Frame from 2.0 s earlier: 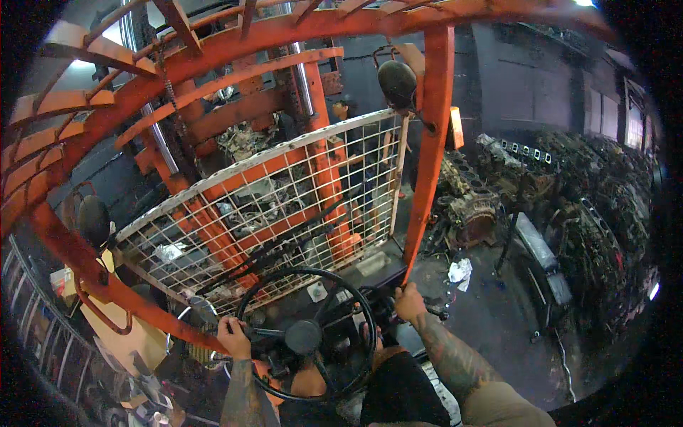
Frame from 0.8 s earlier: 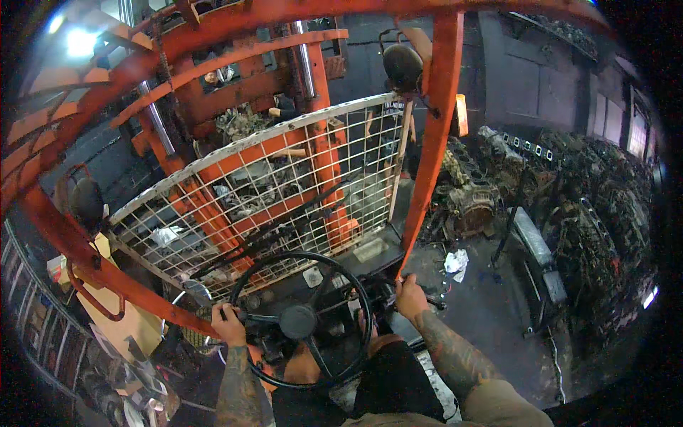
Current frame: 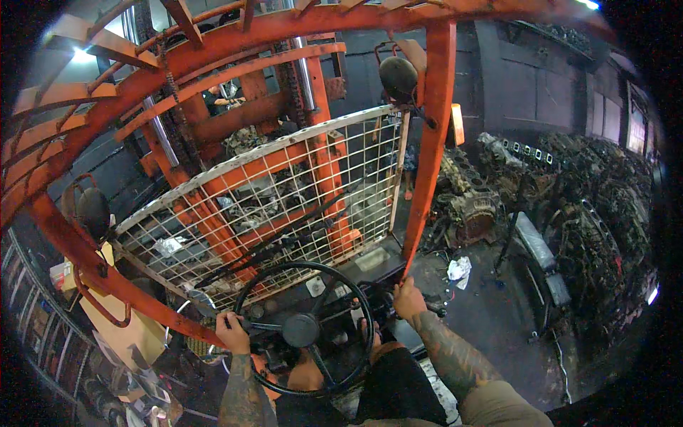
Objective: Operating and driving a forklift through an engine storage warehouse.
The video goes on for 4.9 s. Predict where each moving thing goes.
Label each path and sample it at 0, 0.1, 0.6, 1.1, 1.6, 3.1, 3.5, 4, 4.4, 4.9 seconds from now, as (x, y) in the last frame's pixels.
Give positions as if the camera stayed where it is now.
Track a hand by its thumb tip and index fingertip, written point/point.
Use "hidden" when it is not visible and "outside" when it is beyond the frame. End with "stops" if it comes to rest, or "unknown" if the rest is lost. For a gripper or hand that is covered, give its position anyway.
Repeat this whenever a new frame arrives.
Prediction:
left hand: (229, 313)/(233, 316) (229, 313)/(234, 316) (208, 301)/(211, 297) (188, 412)/(209, 378) (266, 400)/(279, 380) (270, 361)/(252, 348) (273, 362)/(257, 349) (278, 366)/(267, 356) stops
right hand: (395, 287)/(404, 282) (399, 293)/(408, 289) (393, 331)/(404, 316) (374, 349)/(377, 340) (370, 348)/(375, 338) (403, 273)/(405, 271) (404, 278)/(406, 274) (406, 307)/(405, 308) stops

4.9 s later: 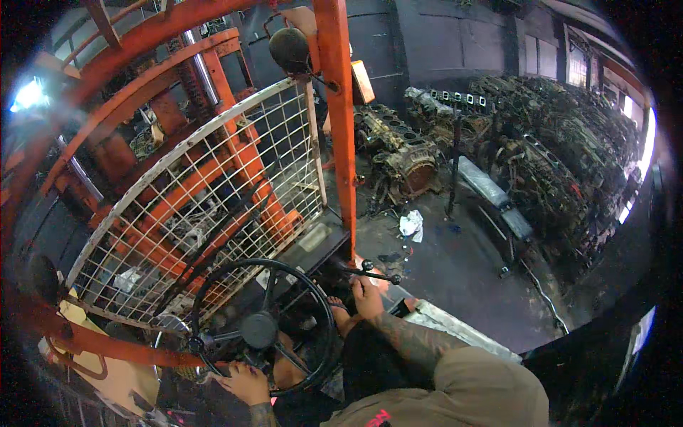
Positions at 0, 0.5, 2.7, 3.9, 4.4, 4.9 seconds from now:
black ball-knob shift lever: (355, 285) (334, 289) (355, 285) (345, 288) (349, 282) (349, 282)
left hand: (252, 371)/(242, 367) (223, 394)/(219, 390) (224, 395)/(225, 389) (290, 367)/(285, 367) (291, 358)/(287, 360) (294, 361)/(290, 361)
right hand: (355, 282)/(353, 281) (363, 275)/(360, 276) (357, 275)/(355, 279) (349, 285)/(347, 275) (366, 302)/(362, 294) (372, 342)/(371, 326)

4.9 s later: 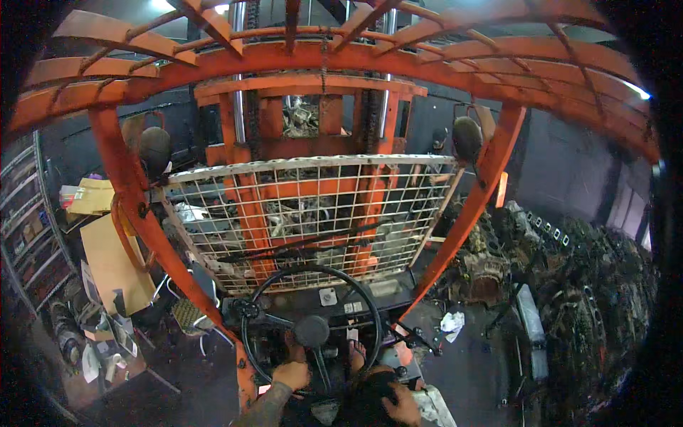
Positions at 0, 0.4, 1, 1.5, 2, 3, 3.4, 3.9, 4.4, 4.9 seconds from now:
left hand: (308, 376)/(303, 374) (330, 391)/(328, 386) outside outside (294, 370)/(291, 367) (293, 371)/(289, 369) (293, 371)/(288, 370) (294, 370)/(289, 369) (296, 371)/(290, 372) (300, 372)/(293, 369)

